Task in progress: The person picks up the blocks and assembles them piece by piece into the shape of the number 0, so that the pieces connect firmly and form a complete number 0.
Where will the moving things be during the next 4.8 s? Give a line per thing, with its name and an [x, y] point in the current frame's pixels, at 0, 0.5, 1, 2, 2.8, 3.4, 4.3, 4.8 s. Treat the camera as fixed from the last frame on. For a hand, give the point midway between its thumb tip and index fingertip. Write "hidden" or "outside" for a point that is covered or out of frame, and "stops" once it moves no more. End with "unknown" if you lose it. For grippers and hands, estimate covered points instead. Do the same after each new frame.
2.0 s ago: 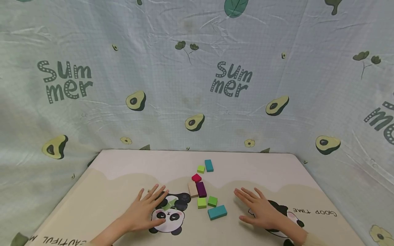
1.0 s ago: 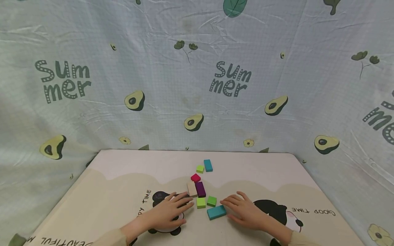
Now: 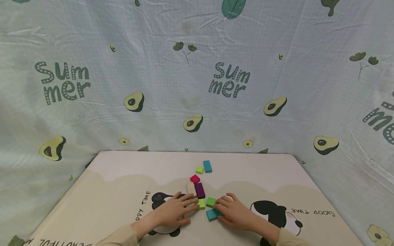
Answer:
teal rectangular block: [215, 213] [215, 214] [215, 214] [223, 209] [233, 203] [233, 198] stops
right hand: [212, 213] [212, 213] [211, 214] [220, 208] [230, 204] [230, 199] stops

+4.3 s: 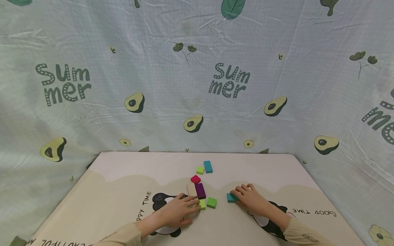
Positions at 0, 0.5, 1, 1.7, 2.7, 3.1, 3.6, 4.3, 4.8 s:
lime green square block: [203, 204] [203, 204] [203, 204] [203, 205] [202, 206] [201, 206] [206, 201] [214, 190] [217, 192]
left hand: [195, 215] [195, 214] [195, 214] [197, 211] [200, 207] [200, 208] [205, 201] [214, 191] [217, 193]

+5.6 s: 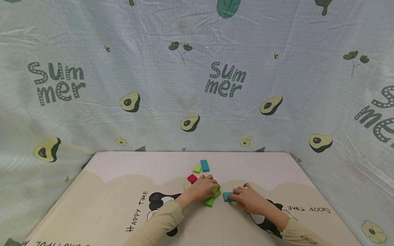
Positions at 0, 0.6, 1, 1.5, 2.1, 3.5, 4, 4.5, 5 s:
green square block: [209, 202] [209, 202] [209, 202] [209, 202] [209, 202] [215, 208] [222, 214] [227, 216] [241, 210]
left hand: [216, 193] [216, 194] [212, 196] [212, 196] [209, 195] [207, 193] [209, 195] [210, 197] [211, 197]
right hand: [230, 201] [230, 200] [230, 200] [230, 200] [228, 200] [213, 212] [219, 215] [224, 218] [237, 211]

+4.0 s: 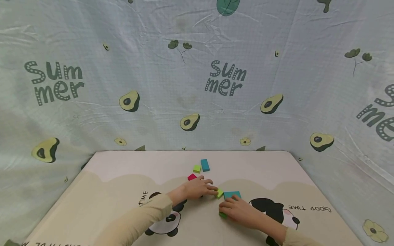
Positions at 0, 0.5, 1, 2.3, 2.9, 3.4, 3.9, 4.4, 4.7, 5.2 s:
green square block: [223, 214] [228, 216] [242, 210] [245, 193] stops
right hand: [219, 215] [225, 219] [237, 211] [240, 194] stops

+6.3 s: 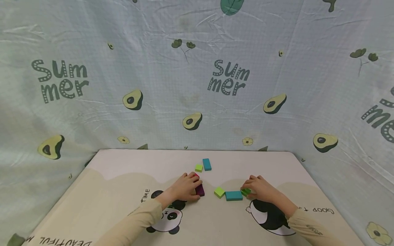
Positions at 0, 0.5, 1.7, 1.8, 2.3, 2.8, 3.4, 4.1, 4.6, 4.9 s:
purple rectangular block: [200, 189] [200, 189] [206, 183] [208, 182] [214, 177] [215, 179] stops
left hand: [198, 190] [198, 190] [205, 183] [207, 182] [213, 177] [215, 179] stops

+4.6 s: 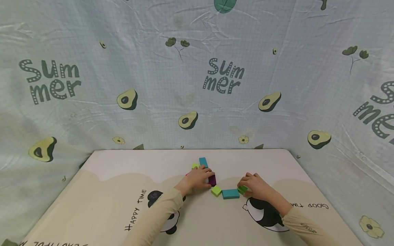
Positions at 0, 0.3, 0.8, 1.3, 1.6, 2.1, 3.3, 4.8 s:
natural wood rectangular block: hidden hidden hidden [188, 191] [188, 191] [188, 189] [197, 185] [229, 180]
left hand: [211, 180] [209, 180] [202, 178] [192, 176] [189, 183] [187, 190] [196, 184] [229, 177]

